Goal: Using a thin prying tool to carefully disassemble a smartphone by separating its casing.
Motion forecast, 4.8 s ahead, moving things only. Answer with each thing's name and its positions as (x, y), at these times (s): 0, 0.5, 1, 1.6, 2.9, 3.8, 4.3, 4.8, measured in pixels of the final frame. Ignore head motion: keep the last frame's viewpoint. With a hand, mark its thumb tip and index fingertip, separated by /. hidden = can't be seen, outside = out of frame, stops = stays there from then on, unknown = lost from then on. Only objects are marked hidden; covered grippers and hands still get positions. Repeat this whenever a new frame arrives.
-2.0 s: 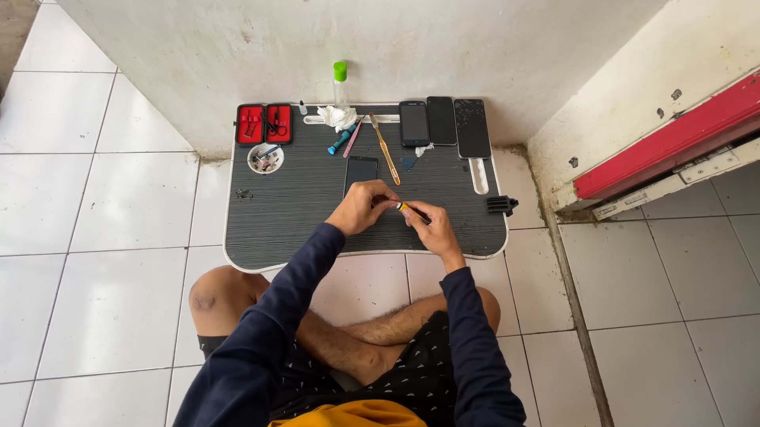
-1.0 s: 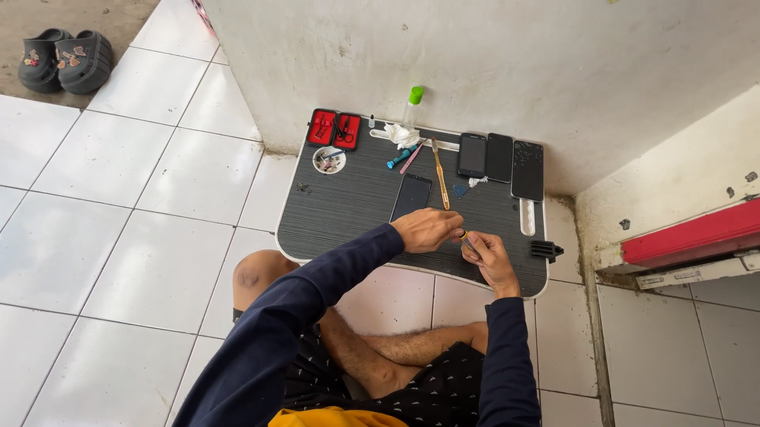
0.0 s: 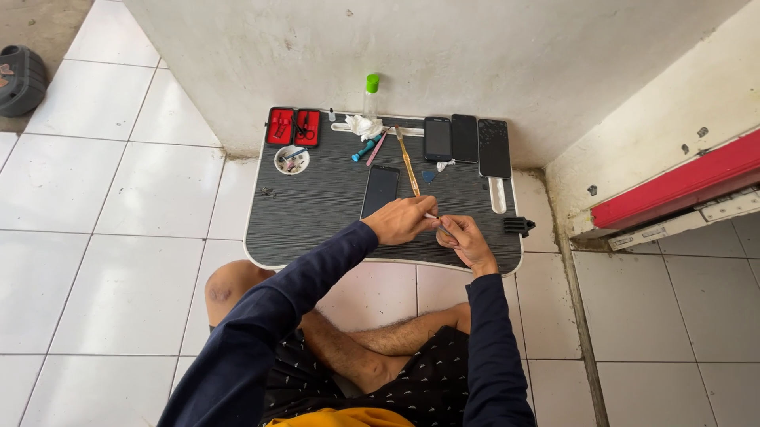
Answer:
yellow glue tube: (444, 229) (441, 224) (442, 218) (455, 225) (467, 216) stops
small white glue cap with pin: (430, 216) hidden hidden hidden (414, 212) (429, 212) stops
left hand: (440, 222)/(427, 220) (435, 209)/(420, 222) (425, 193)/(408, 215) (414, 187)/(403, 211) (414, 208)/(414, 217) (389, 207)/(365, 182) (375, 194)/(373, 187) (384, 202)/(386, 169)
right hand: (439, 214)/(444, 236) (436, 212)/(441, 233) (430, 215)/(426, 212) (440, 222)/(445, 213) (415, 218)/(416, 212) (429, 210)/(430, 210) stops

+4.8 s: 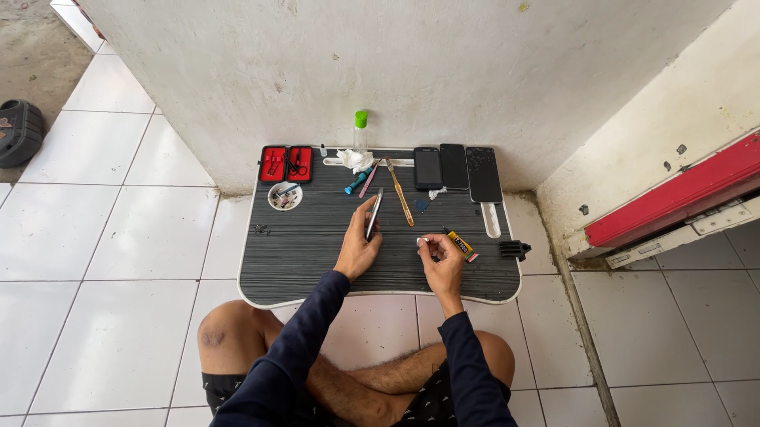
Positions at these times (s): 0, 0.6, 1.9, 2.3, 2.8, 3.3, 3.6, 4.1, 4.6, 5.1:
silver smartphone with yellow sticker: (374, 216) (383, 225) (381, 225) (380, 225) (378, 223) (378, 235) (384, 238) (391, 232) (391, 235) (398, 240)
small white glue cap with pin: (422, 241) (404, 233) (399, 233) (397, 232) (404, 233) (432, 241) hidden hidden hidden hidden
left hand: (376, 235)/(376, 202) (398, 243)/(375, 203) (398, 240)/(370, 203) (395, 239)/(368, 202) (392, 239)/(366, 202) (383, 222)/(398, 228) (386, 223)/(392, 231) (373, 208)/(379, 210) (377, 213)/(376, 214) (382, 221)/(382, 222)
right hand: (422, 241)/(421, 240) (407, 235)/(406, 235) (401, 235)/(401, 236) (401, 232)/(400, 235) (407, 235)/(405, 234) (434, 246)/(435, 243) (415, 246)/(415, 246) (399, 238)/(395, 236) (399, 243)/(396, 241) (393, 239)/(390, 233)

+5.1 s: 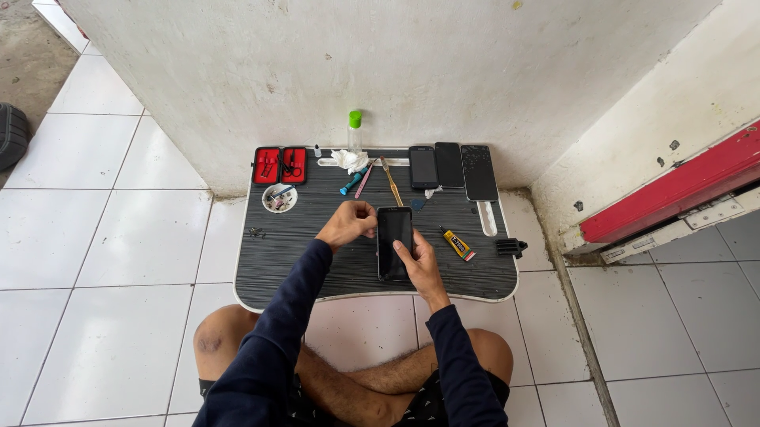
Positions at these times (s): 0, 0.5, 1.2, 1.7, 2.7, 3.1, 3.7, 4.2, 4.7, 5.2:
small SIM card tray: hidden hidden hidden hidden (381, 214) (380, 214) (379, 214) (375, 214) (366, 215) (346, 225)
left hand: (377, 222)/(378, 223) (378, 221)/(379, 222) (380, 219)/(379, 221) (377, 221)/(377, 223) (382, 214)/(383, 218) (382, 215)/(382, 220) (377, 213)/(378, 217) (371, 212)/(375, 218) (364, 214)/(366, 221) (341, 222)/(344, 228)
right hand: (390, 241)/(386, 234) (401, 239)/(396, 220) (400, 241)/(393, 219) (404, 237)/(396, 222) (405, 235)/(396, 223) (409, 234)/(400, 222) (411, 233)/(404, 223) (410, 232)/(403, 223) (406, 232)/(398, 223) (406, 234)/(399, 229)

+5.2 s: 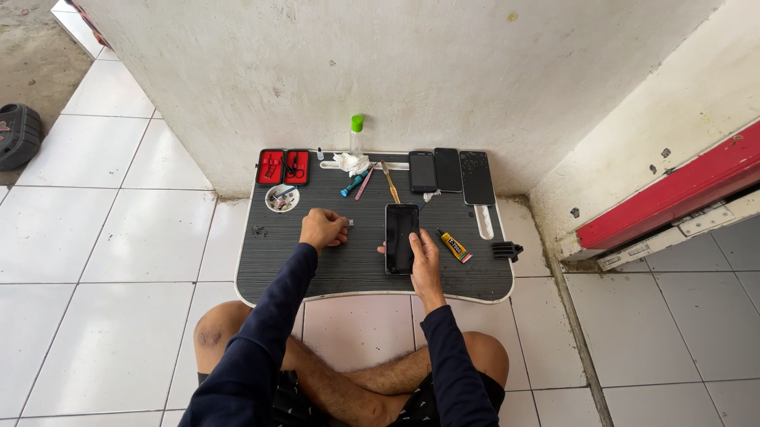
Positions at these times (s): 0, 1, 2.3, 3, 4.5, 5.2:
silver smartphone with yellow sticker: (401, 238) (401, 242) (400, 232) (365, 228) (342, 222) (374, 236)
small SIM card tray: (348, 223) (352, 228) (339, 204) stops
left hand: (344, 221)/(347, 227) (346, 224)/(344, 224) (418, 264)/(382, 217) (357, 233)/(381, 231) (353, 239)/(331, 207) (386, 249)/(364, 224)
right hand: (406, 232)/(400, 228) (407, 235)/(401, 227) (417, 237)/(406, 220) (422, 238)/(398, 223) (373, 240)/(367, 223) (381, 247)/(378, 243)

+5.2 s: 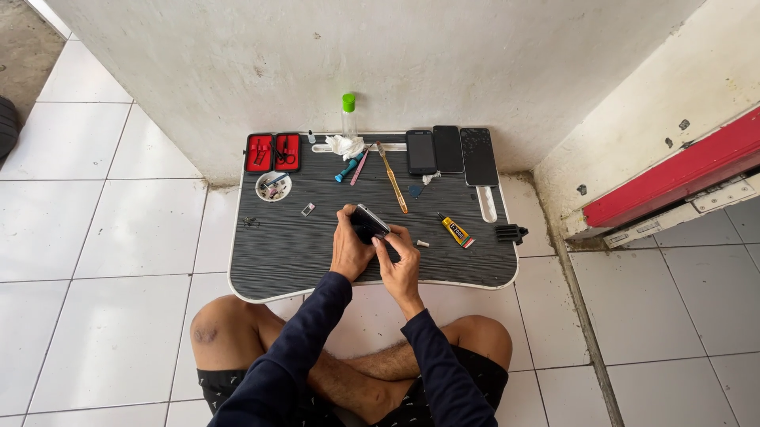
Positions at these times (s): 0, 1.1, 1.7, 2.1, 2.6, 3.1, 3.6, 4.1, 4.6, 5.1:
silver smartphone with yellow sticker: (368, 225) (375, 216) (379, 218) (385, 223) (385, 225) (386, 228) (385, 229) (386, 228) stops
left hand: (382, 237)/(358, 212) (393, 240)/(363, 191) (394, 241)/(372, 195) (397, 245)/(380, 197) (396, 247)/(382, 198) (396, 252)/(384, 203) (395, 251)/(383, 203) (395, 250)/(382, 201) (394, 247)/(376, 198) (392, 246)/(374, 196)
right hand: (376, 238)/(373, 234) (384, 227)/(384, 221) (393, 226)/(387, 223) (401, 224)/(395, 223) (406, 224)/(399, 223) (403, 228)/(396, 221) (404, 231)/(395, 224) (405, 230)/(396, 222) (394, 234)/(386, 227) (387, 239)/(382, 230)

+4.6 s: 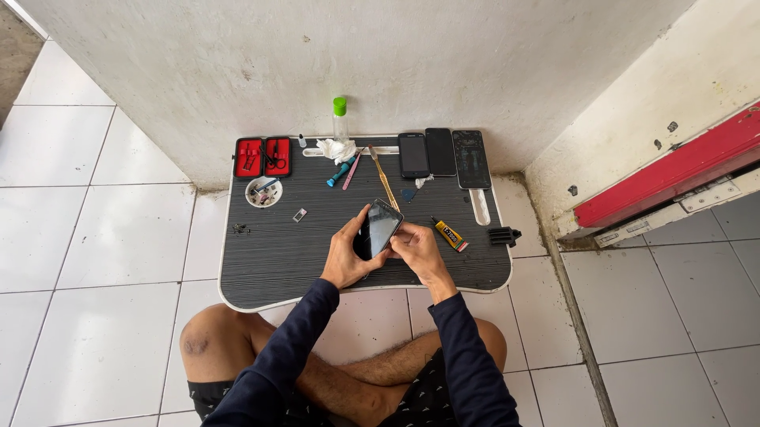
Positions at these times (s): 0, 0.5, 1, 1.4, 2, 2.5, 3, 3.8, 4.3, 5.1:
left hand: (388, 253)/(370, 203) (386, 252)/(367, 201) (386, 252)/(367, 201) (385, 252)/(367, 201) (384, 250)/(365, 200) (385, 254)/(368, 203) (386, 253)/(369, 203) (369, 220)/(366, 209) (383, 230)/(379, 219) (355, 210)/(359, 210)

